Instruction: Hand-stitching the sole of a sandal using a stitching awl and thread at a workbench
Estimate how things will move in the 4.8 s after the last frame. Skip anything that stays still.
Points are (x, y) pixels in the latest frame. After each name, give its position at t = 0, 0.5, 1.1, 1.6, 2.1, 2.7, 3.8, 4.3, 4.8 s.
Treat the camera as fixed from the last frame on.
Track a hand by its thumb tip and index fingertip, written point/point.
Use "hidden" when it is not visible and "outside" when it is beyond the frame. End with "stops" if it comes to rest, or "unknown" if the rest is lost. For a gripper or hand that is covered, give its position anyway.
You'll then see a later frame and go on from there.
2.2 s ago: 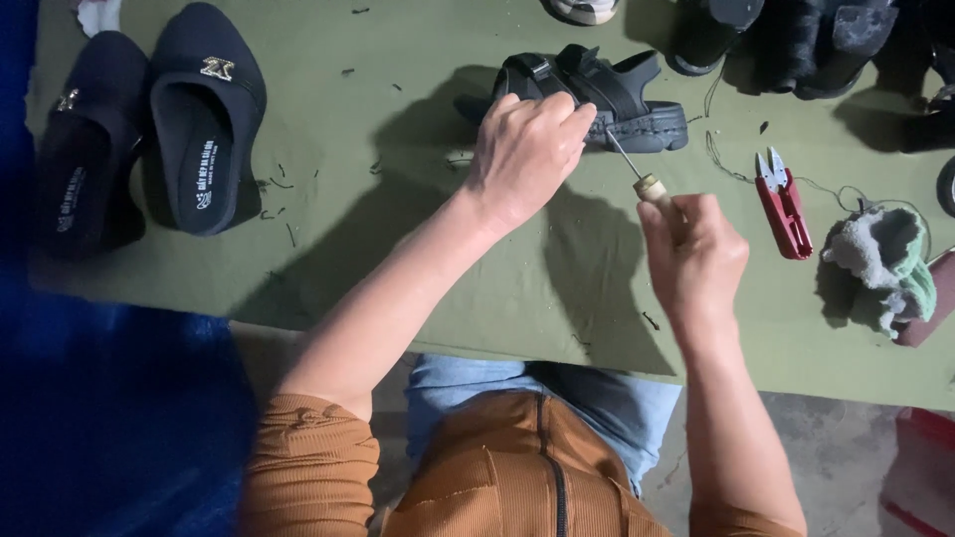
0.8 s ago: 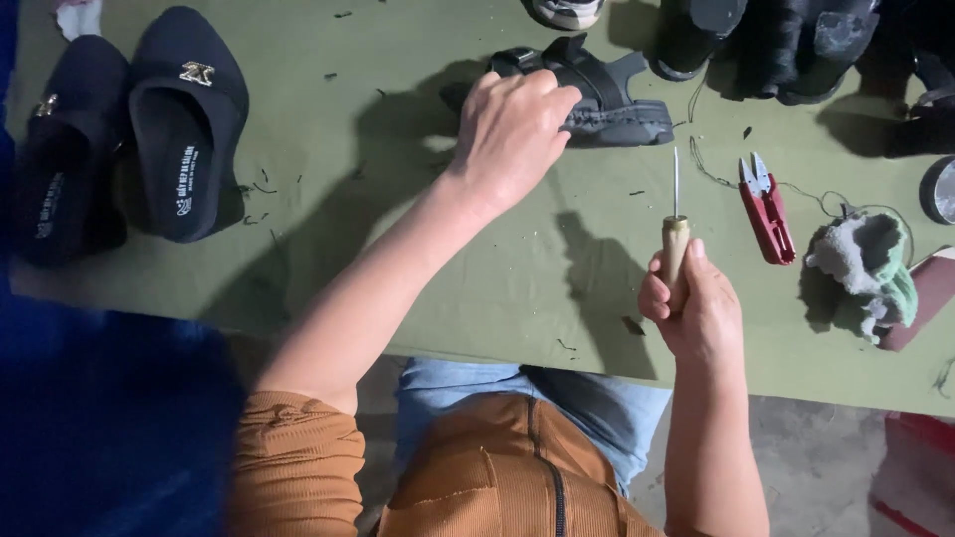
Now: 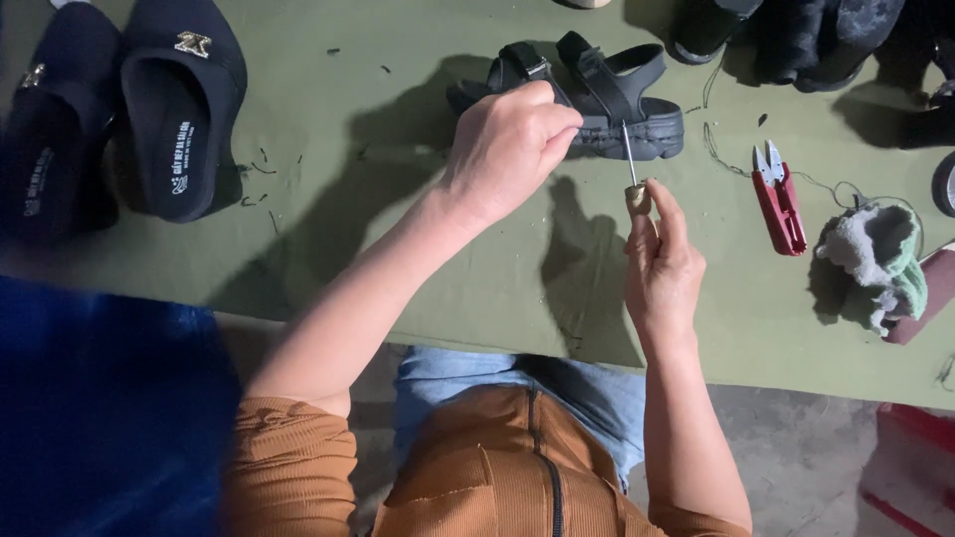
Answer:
black strapped sandal: (575, 104) (565, 109) (565, 109) (565, 109) (565, 109) (533, 150) (550, 157) (538, 151) (538, 151)
wooden-handled stitching awl: (637, 198) (634, 202) (632, 202) (637, 201) (638, 200) (638, 206) (634, 241) (648, 213) (628, 116)
black stitching thread: hidden hidden hidden hidden hidden hidden (627, 129) (620, 104) (573, 57)
left hand: (570, 119)/(569, 129) (605, 81)/(589, 109) (689, 23)/(699, 50) (719, 25)/(740, 46) (524, 163)/(568, 83) (494, 180)/(529, 138) (583, 137)/(579, 146) (583, 66)/(592, 89) (537, 18)/(532, 49)
right hand: (642, 222)/(648, 189) (641, 224)/(645, 192) (635, 226)/(644, 194) (640, 218)/(644, 193) (638, 217)/(643, 192) (649, 224)/(645, 194) (634, 260)/(633, 237) (649, 235)/(656, 210) (627, 123)/(636, 107)

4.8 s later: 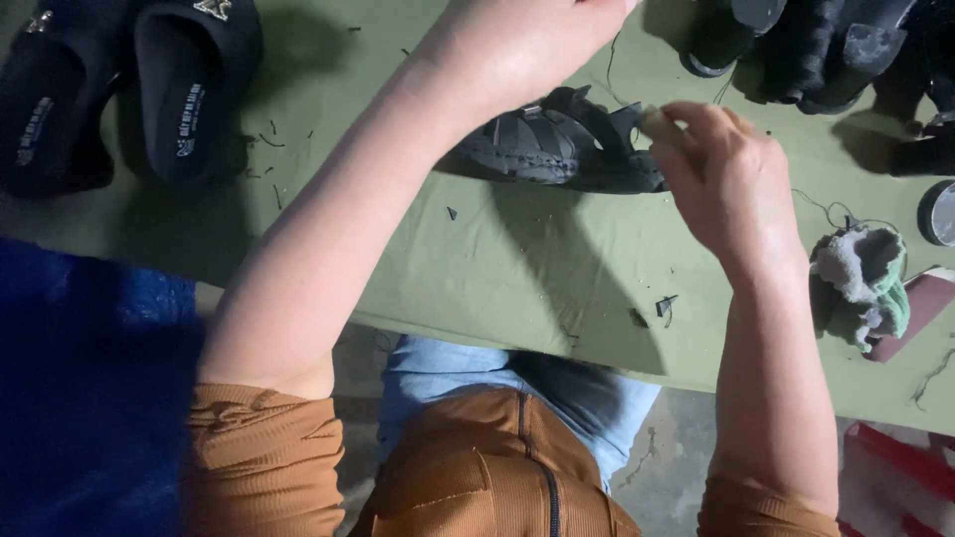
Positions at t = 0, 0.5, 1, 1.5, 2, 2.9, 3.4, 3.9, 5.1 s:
wooden-handled stitching awl: (657, 127) (698, 97) (658, 135) (644, 183) (649, 184) (675, 197) (668, 194) stops
black stitching thread: (612, 63) (655, 85) (551, 83) (544, 114) (554, 161) hidden hidden hidden (451, 120)
left hand: (584, 21)/(577, 50) (529, 20)/(505, 37) (484, 27)/(439, 33) (465, 122)/(472, 119) (475, 156)/(482, 157) (211, 80)/(205, 111) unknown
right hand: (656, 133)/(663, 119) (705, 119)/(710, 84) (666, 157)/(665, 127) (649, 203)/(658, 174) (655, 206)/(659, 175) (684, 224)/(682, 195) (674, 217)/(674, 194) stops

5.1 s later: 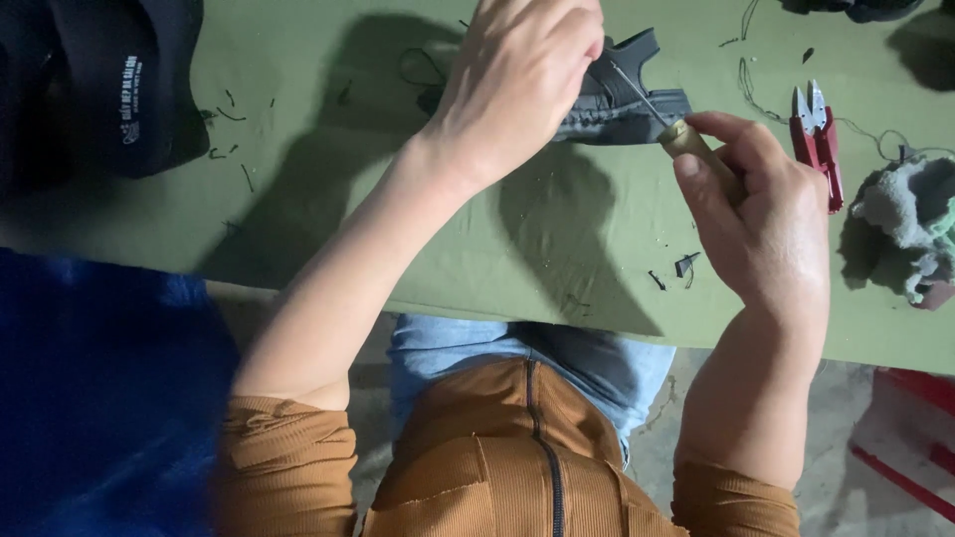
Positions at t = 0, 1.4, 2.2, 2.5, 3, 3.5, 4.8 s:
wooden-handled stitching awl: (679, 139) (654, 161) (667, 195) (656, 197) (652, 195) (644, 187) (626, 208)
left hand: (578, 37)/(581, 59) (599, 66)/(591, 40) (575, 144)/(574, 83) (574, 138)/(575, 85) (573, 138)/(575, 95) (570, 140)/(571, 83) (568, 135)/(568, 117)
right hand: (689, 159)/(693, 128) (658, 179)/(657, 153) (681, 216)/(680, 179) (661, 211)/(660, 180) (658, 213)/(655, 185) (664, 216)/(649, 182) (629, 224)/(638, 195)

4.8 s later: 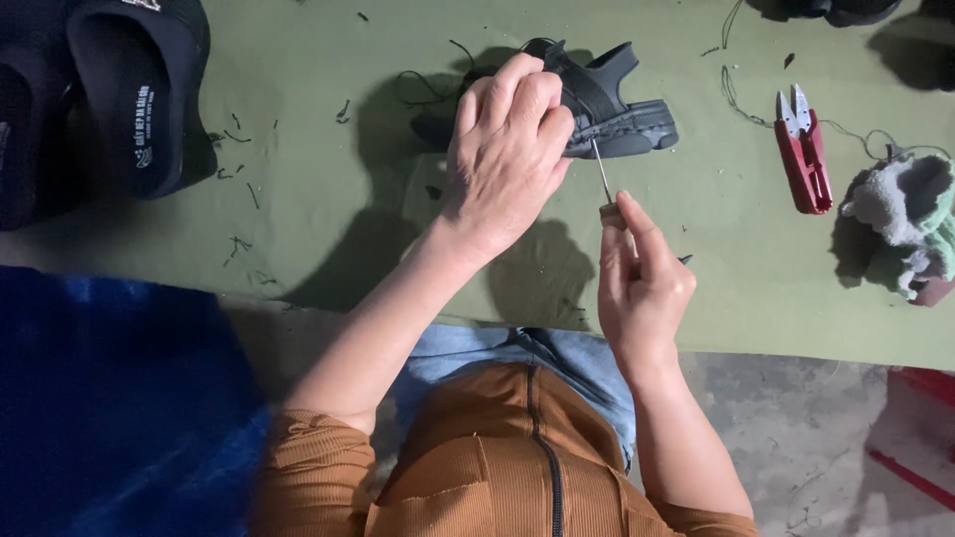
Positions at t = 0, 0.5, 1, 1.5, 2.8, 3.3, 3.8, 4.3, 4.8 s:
black strapped sandal: (558, 107) (557, 109) (554, 105) (549, 108) (554, 123) (549, 142) (562, 130) (573, 121) (581, 104)
wooden-handled stitching awl: (612, 215) (613, 208) (607, 214) (608, 211) (622, 228) (641, 246) (668, 223) (679, 208) (688, 194)
left hand: (554, 146)/(550, 131) (552, 144)/(551, 132) (553, 149)/(549, 130) (540, 132)/(546, 130) (540, 147)/(547, 143) (529, 153)/(550, 162) (545, 137)/(561, 147) (554, 143)/(566, 135) (559, 119)/(580, 116)
right hand: (616, 230)/(623, 201) (616, 225)/(621, 196) (618, 221)/(611, 195) (612, 220)/(616, 194) (628, 248)/(629, 214) (647, 269)/(642, 231) (676, 242)/(674, 208) (690, 222)/(687, 203) (702, 209)/(699, 195)

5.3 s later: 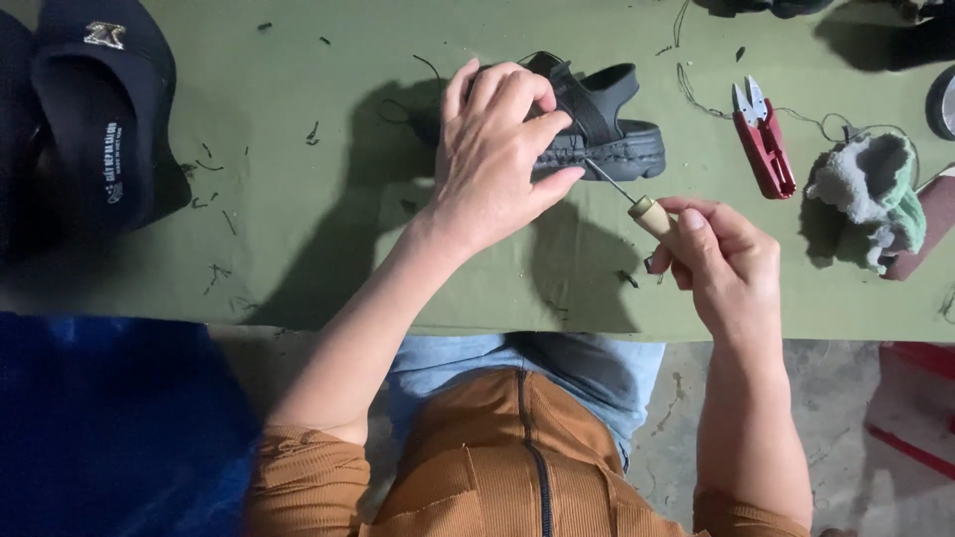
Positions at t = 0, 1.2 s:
wooden-handled stitching awl: (651, 216) (665, 189)
left hand: (578, 172)/(559, 128) (553, 99)/(547, 108)

